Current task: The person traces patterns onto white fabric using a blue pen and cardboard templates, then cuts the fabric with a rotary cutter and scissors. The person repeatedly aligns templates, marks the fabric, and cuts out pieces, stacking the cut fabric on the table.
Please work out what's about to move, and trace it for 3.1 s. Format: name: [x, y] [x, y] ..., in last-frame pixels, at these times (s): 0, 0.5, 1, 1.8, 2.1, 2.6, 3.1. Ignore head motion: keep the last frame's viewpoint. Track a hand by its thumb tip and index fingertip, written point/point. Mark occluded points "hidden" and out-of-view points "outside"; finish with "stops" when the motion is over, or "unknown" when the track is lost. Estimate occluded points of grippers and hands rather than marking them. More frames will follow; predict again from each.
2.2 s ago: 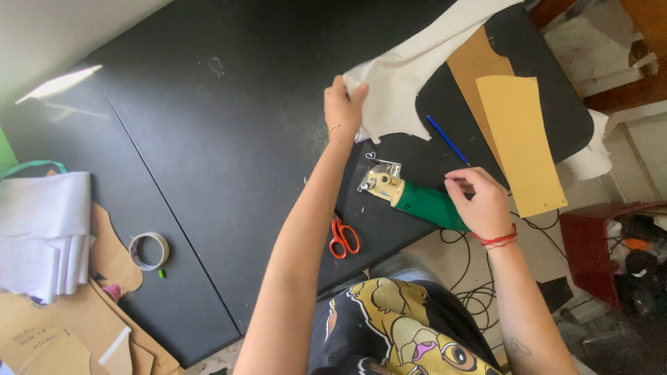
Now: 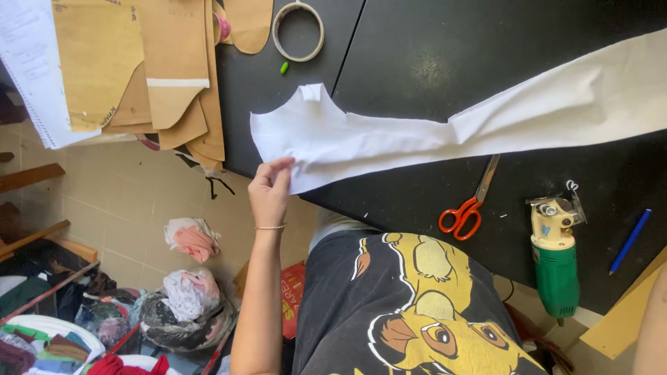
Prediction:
long white fabric strip: [490, 120] [484, 83] [474, 125] [530, 122] [588, 109] [582, 106] [593, 115]
left hand: [290, 167]/[292, 160] [240, 145]/[224, 116] [270, 177]/[263, 154] [329, 189]/[319, 138] [521, 238]/[537, 162] [415, 174]/[434, 168] [421, 179]/[443, 167]

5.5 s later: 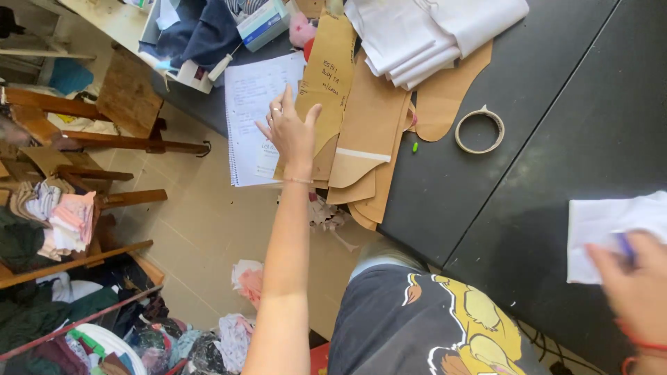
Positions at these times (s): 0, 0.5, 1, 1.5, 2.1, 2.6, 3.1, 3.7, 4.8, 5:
long white fabric strip: [625, 229] [644, 243] outside [636, 258] [623, 245] outside outside [635, 252] stops
yellow cardboard template with handwriting: [325, 89] [312, 68] [598, 205] [585, 161] [596, 169] [596, 169] [596, 169] [597, 148] [517, 250] [520, 250]
blue pen: [625, 248] [553, 296] outside outside outside hidden hidden outside [623, 270] [624, 267]
left hand: [322, 109]/[293, 88] [290, 111]/[290, 109] [485, 270]/[482, 243] [410, 242]/[407, 247] [419, 274]/[399, 264] [443, 204]/[454, 190] [428, 246]/[435, 244] [452, 232]/[446, 205] [428, 237]/[418, 230] [431, 238]/[427, 233]
right hand: [547, 254]/[575, 240] [532, 282]/[518, 274] [639, 248]/[647, 243] outside outside unknown

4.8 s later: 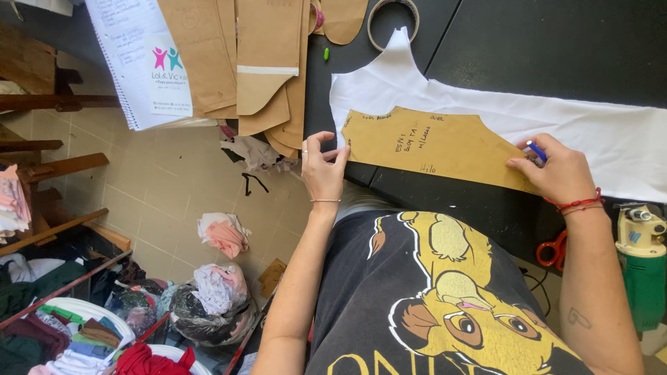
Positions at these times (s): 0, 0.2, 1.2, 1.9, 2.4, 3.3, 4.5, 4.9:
blue pen: [538, 152] [538, 149] [532, 143] [516, 128] [353, 124] [359, 85] [442, 101] [511, 114]
left hand: [346, 149]/[334, 141] [348, 148]/[342, 143] [396, 168]/[409, 151] [393, 176]/[404, 152] [398, 177]/[407, 156] [395, 175]/[407, 149] [394, 187]/[406, 151] [394, 176]/[406, 151]
right hand: [513, 164]/[522, 151] [514, 162]/[523, 149] [511, 158]/[524, 147] [499, 131]/[480, 96] [342, 147]/[342, 138] [344, 106]/[344, 102] [419, 104]/[419, 98] [489, 111]/[487, 107]

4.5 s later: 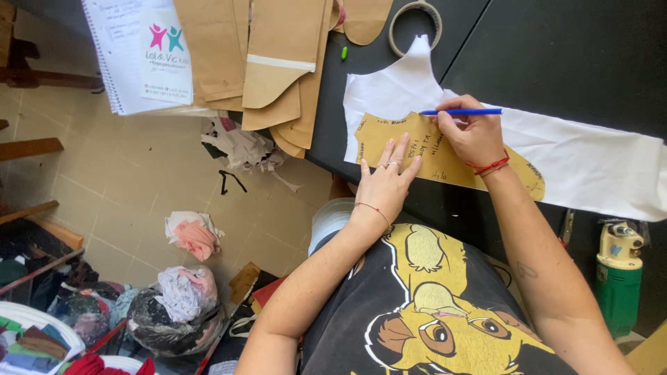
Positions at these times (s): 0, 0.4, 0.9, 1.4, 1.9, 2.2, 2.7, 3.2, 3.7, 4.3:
yellow cardboard template with handwriting: [443, 154] [443, 154] [443, 154] [443, 154] [443, 154] [527, 166] outside hidden hidden outside
blue pen: [462, 111] [524, 130] [538, 149] [582, 216] [577, 179] [617, 214] outside outside [654, 212] outside
roll of masking tape: [415, 30] [415, 30] [415, 30] [415, 30] [415, 30] [415, 30] [415, 30] [404, 21] [567, 190] [541, 196]
left hand: [402, 194]/[418, 158] [402, 182]/[417, 158] [483, 159]/[488, 160] [507, 188]/[524, 176] [504, 190]/[528, 180] [545, 193]/[560, 191] [421, 79]/[440, 32] [411, 42]/[405, 40] [576, 236]/[564, 222] [558, 187]/[548, 200]
right hand: [438, 112]/[438, 106] [503, 125]/[501, 121] [519, 138]/[521, 132] [570, 204]/[572, 198] [552, 187]/[557, 183] [609, 214]/[613, 213] [636, 371]/outside outside [594, 182]/[584, 167] [619, 177]/[623, 204]

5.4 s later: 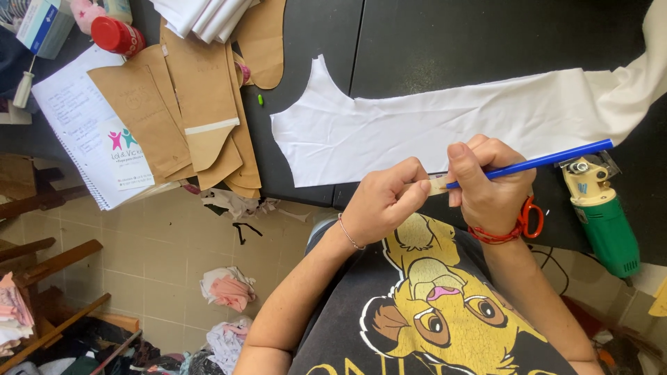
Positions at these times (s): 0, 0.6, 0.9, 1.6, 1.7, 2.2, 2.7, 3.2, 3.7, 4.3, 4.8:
blue pen: [532, 164] [435, 197] [413, 187] [322, 175] [317, 171] [321, 73] stops
roll of masking tape: [430, 184] [367, 156] [338, 163] [199, 99] [208, 103] [214, 112] stops
green electric rotary cutter: [601, 217] [601, 217] [601, 217] [601, 217] [601, 217] [601, 217] [597, 197] [649, 250] [538, 227] [530, 217] [544, 179]
orange-handled scissors: [529, 211] [529, 211] [529, 211] [529, 211] [529, 211] [529, 211] [529, 211] [563, 202] stops
small piece of masking tape: hidden [388, 154] [367, 159] hidden hidden hidden [310, 156] stops
left hand: [425, 184]/[422, 195] [375, 162]/[371, 163] [344, 158]/[342, 155] [209, 113]/[192, 92] [222, 117]/[204, 96] [309, 171]/[300, 153] [412, 182]/[418, 180] [525, 234]/[559, 204] [458, 173]/[476, 161] [456, 171]/[470, 164] [458, 172]/[468, 166]
right hand: [455, 141]/[460, 175] [384, 154]/[383, 153] [361, 153]/[363, 153] [309, 159]/[312, 157] [312, 147]/[313, 144] [327, 83]/[329, 62] [568, 203]/[615, 182] outside/[629, 222] [509, 228]/[533, 214] [500, 209]/[519, 200] [515, 189]/[529, 168]

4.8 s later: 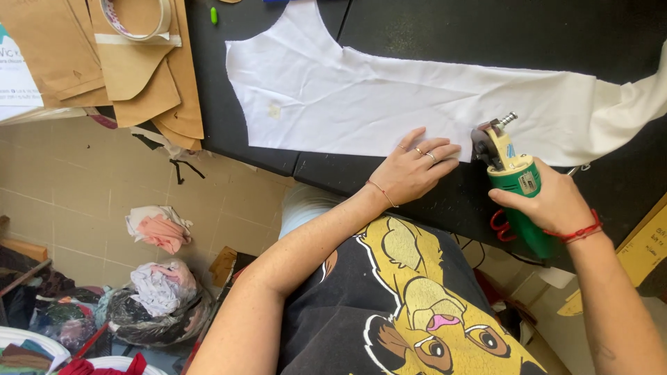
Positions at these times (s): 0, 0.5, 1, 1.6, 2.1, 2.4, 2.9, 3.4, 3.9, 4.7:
green electric rotary cutter: [517, 185] [507, 145] [474, 124] [473, 86] [441, 73] [417, 70] [375, 70] [339, 61] [335, 43] [301, 76]
left hand: [443, 166]/[455, 161] [439, 165]/[450, 162] [378, 132]/[385, 120] [367, 132]/[374, 119] [365, 134]/[373, 123] [362, 135]/[371, 123] [358, 135]/[367, 122] [348, 143]/[355, 141] [205, 102]/[214, 92] [196, 101]/[211, 99]
right hand: [494, 195]/[511, 174] [488, 166]/[503, 135] [455, 147]/[474, 116] [479, 119]/[481, 84] [454, 107]/[450, 66] [431, 107]/[429, 65] [391, 103]/[394, 63] [365, 91]/[367, 52] [373, 68]/[355, 32] [329, 108]/[331, 65]

